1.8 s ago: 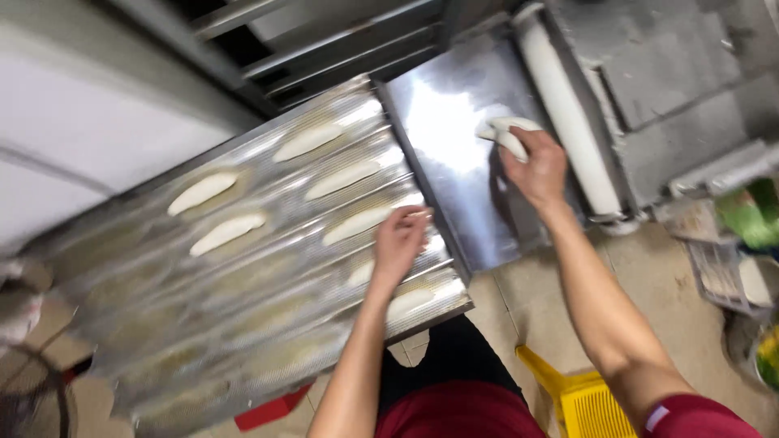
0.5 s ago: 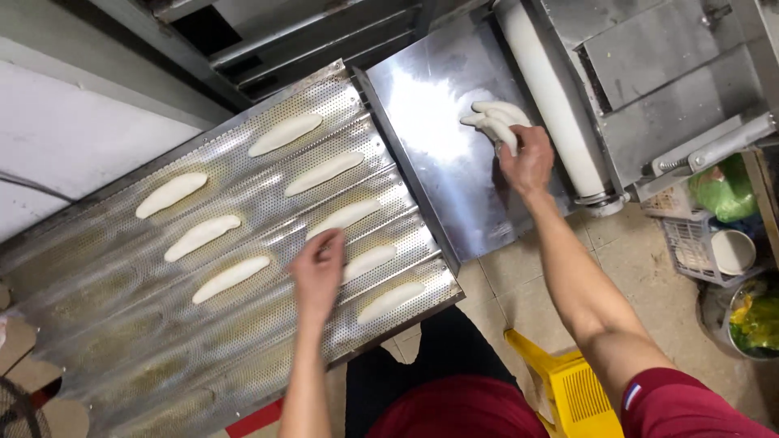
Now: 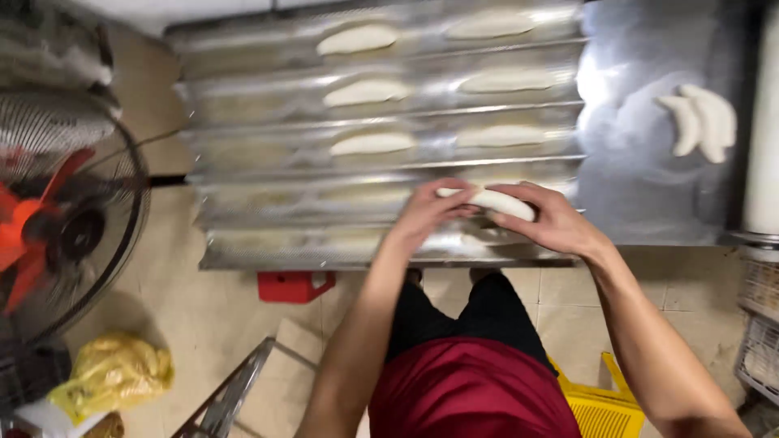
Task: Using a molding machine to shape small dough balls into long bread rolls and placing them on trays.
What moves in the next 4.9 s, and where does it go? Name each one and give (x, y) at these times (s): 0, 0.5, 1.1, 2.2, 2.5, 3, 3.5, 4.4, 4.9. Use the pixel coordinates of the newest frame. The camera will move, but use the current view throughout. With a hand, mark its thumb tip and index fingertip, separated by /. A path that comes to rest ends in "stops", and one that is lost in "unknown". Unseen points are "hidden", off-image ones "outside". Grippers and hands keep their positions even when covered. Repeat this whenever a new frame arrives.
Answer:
long dough roll: (489, 201) (367, 199) (388, 196) stops
long dough roll: (707, 129) (707, 129) (762, 133) (361, 231) (395, 242) stops
long dough roll: (719, 111) (719, 111) (719, 111) (719, 111) (719, 111) (690, 120) (498, 123) (267, 77) (267, 77)
long dough roll: (684, 123) (684, 123) (684, 123) (684, 123) (684, 123) (684, 123) (684, 123) (684, 123) (687, 154)
left hand: (463, 193)/(470, 189) (352, 200)/(335, 190) (528, 203)/(518, 189) (348, 226)/(349, 217) (350, 240)/(348, 230) (525, 197)/(528, 187) (473, 114)/(482, 117) (233, 87)/(232, 84) (534, 158)/(538, 144)
right hand: (497, 220)/(491, 190) (473, 186)/(476, 173) (711, 156)/(728, 149) (397, 232)/(392, 220) (467, 217)/(466, 206) (697, 133)/(708, 124) (502, 144)/(494, 110) (492, 80)/(494, 69) (694, 163)/(702, 154)

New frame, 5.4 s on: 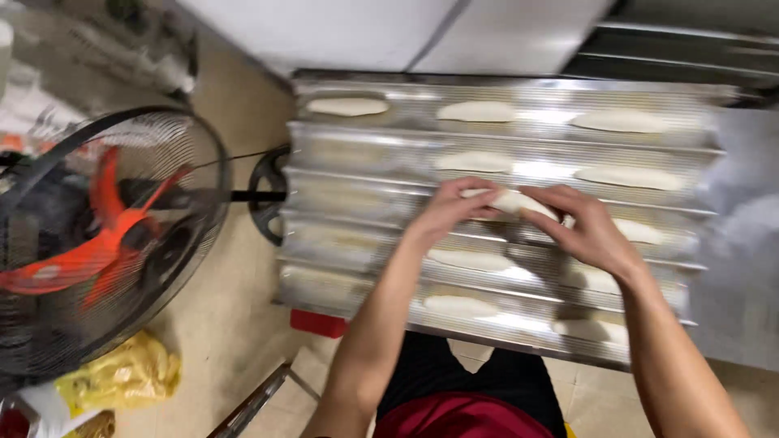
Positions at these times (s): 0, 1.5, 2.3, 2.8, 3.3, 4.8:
left hand: (493, 194)/(498, 189) outside outside outside outside outside
right hand: (526, 218)/(521, 189) outside outside outside outside outside

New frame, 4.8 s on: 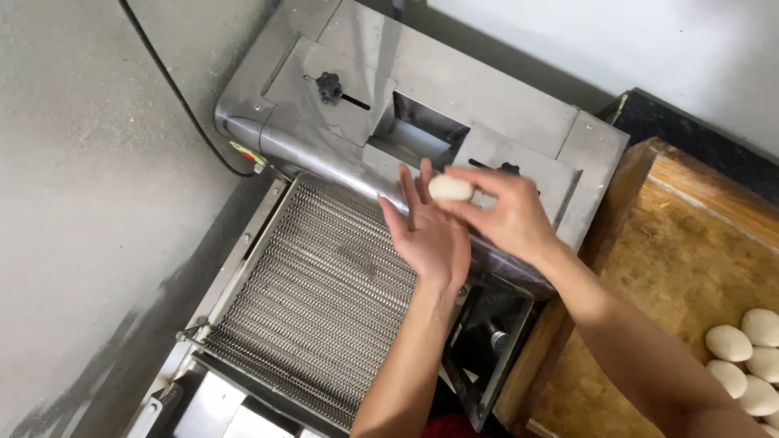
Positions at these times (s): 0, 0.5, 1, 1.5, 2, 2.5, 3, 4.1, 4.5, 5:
round dough ball: hidden hidden outside outside (619, 292) hidden hidden hidden hidden hidden
round dough ball: (725, 380) (725, 380) (663, 305) (594, 328) (514, 322) (403, 244) (407, 172) hidden hidden hidden
round dough ball: outside outside outside (674, 393) (510, 390) (403, 302) (422, 277) hidden hidden hidden
left hand: (379, 202)/(408, 158) (591, 258)/(606, 245) (637, 305)/(626, 282) (582, 333)/(575, 308) (515, 330)/(501, 291) (371, 246)/(399, 224) (362, 253)/(416, 223) outside/(342, 419) outside outside
right hand: (448, 206)/(447, 171) (628, 159)/(616, 150) (755, 304)/(769, 279) (771, 308)/outside (536, 218)/(536, 182) (422, 211)/(421, 198) (422, 172)/(419, 161) (569, 278)/(557, 257) outside outside

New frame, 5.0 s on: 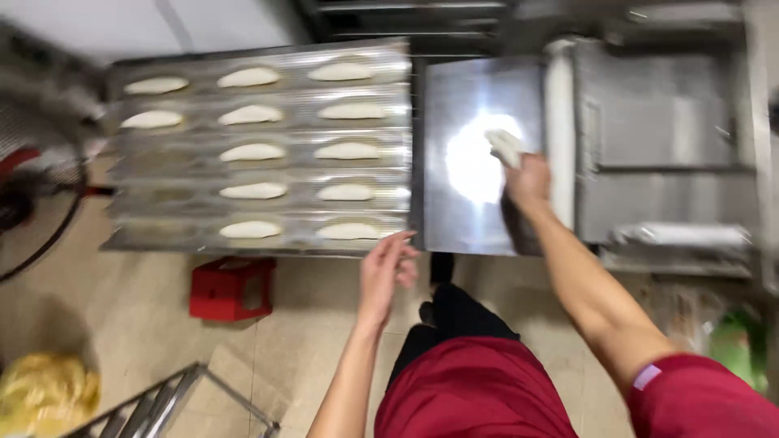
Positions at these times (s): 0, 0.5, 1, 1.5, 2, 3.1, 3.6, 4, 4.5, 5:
long dough roll: (506, 151) (292, 152) (176, 147) (187, 135) stops
long dough roll: hidden (445, 150) (479, 133) (510, 119) (544, 123) (146, 165) (181, 160) stops
long dough roll: hidden hidden hidden hidden hidden hidden (577, 132) (544, 136) (265, 195) hidden
left hand: (398, 240)/(411, 233) (307, 156)/(324, 153) (201, 155)/(198, 162) (253, 167)/(254, 164) (399, 182)/(403, 176) (192, 177)/(188, 177) (257, 181)/(256, 179) (419, 179)/(424, 165) (257, 187)/(271, 192) (230, 180)/(218, 178)
right hand: (511, 164)/(517, 161) (328, 169)/(332, 155) (225, 145)/(217, 145) (532, 156)/(538, 162) (540, 153)/(557, 145) (211, 184)/(206, 171) (574, 151)/(594, 145) (534, 140)/(550, 131) (279, 200)/(280, 183) (277, 196)/(271, 187)

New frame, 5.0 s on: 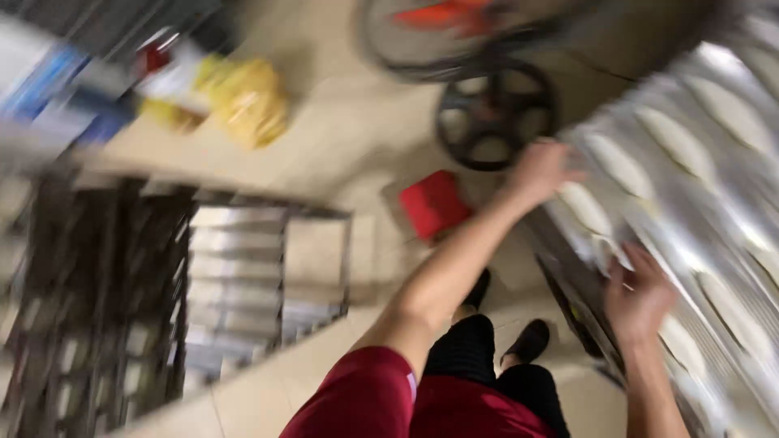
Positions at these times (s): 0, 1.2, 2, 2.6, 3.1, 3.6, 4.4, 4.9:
perforated metal baguette tray: (237, 292) (330, 220) (621, 312) (700, 263) (671, 213) (707, 240) stops
left hand: (585, 178)/(571, 156) (330, 338)/(338, 333) (466, 325)/(459, 325) (563, 239)/(547, 250) (577, 246)/(538, 217) outside outside outside
right hand: (619, 261)/(623, 244) (357, 225)/(355, 226) outside outside outside outside outside outside

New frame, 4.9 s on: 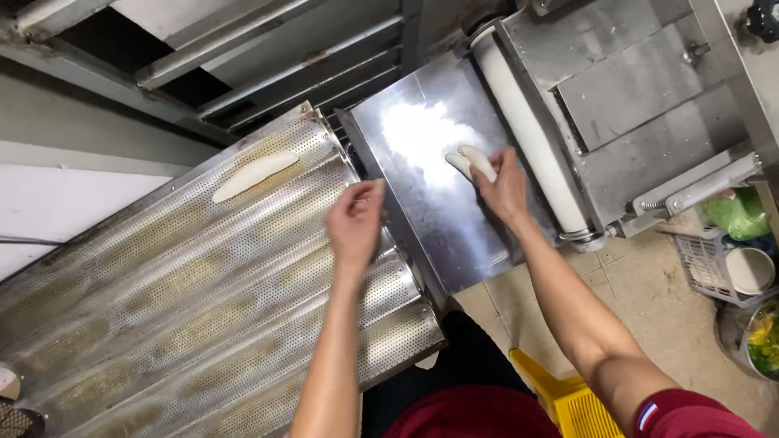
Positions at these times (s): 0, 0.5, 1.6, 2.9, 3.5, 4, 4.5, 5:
long dough roll: (480, 162) (464, 153) (356, 238) (296, 206) (296, 206) (296, 206) hidden hidden
long dough roll: (460, 163) (460, 163) (460, 163) (476, 173) (318, 259) (331, 250) hidden hidden
left hand: (376, 189)/(374, 182) (413, 183)/(413, 173) (328, 239)/(341, 232) (422, 218)/(401, 194) (311, 261)/(307, 256) (383, 261)/(377, 254) outside outside
right hand: (475, 164)/(496, 150) (463, 160)/(477, 149) (366, 244)/(359, 227) (488, 176)/(477, 170) (357, 254)/(351, 236) (529, 220)/(521, 201) outside outside

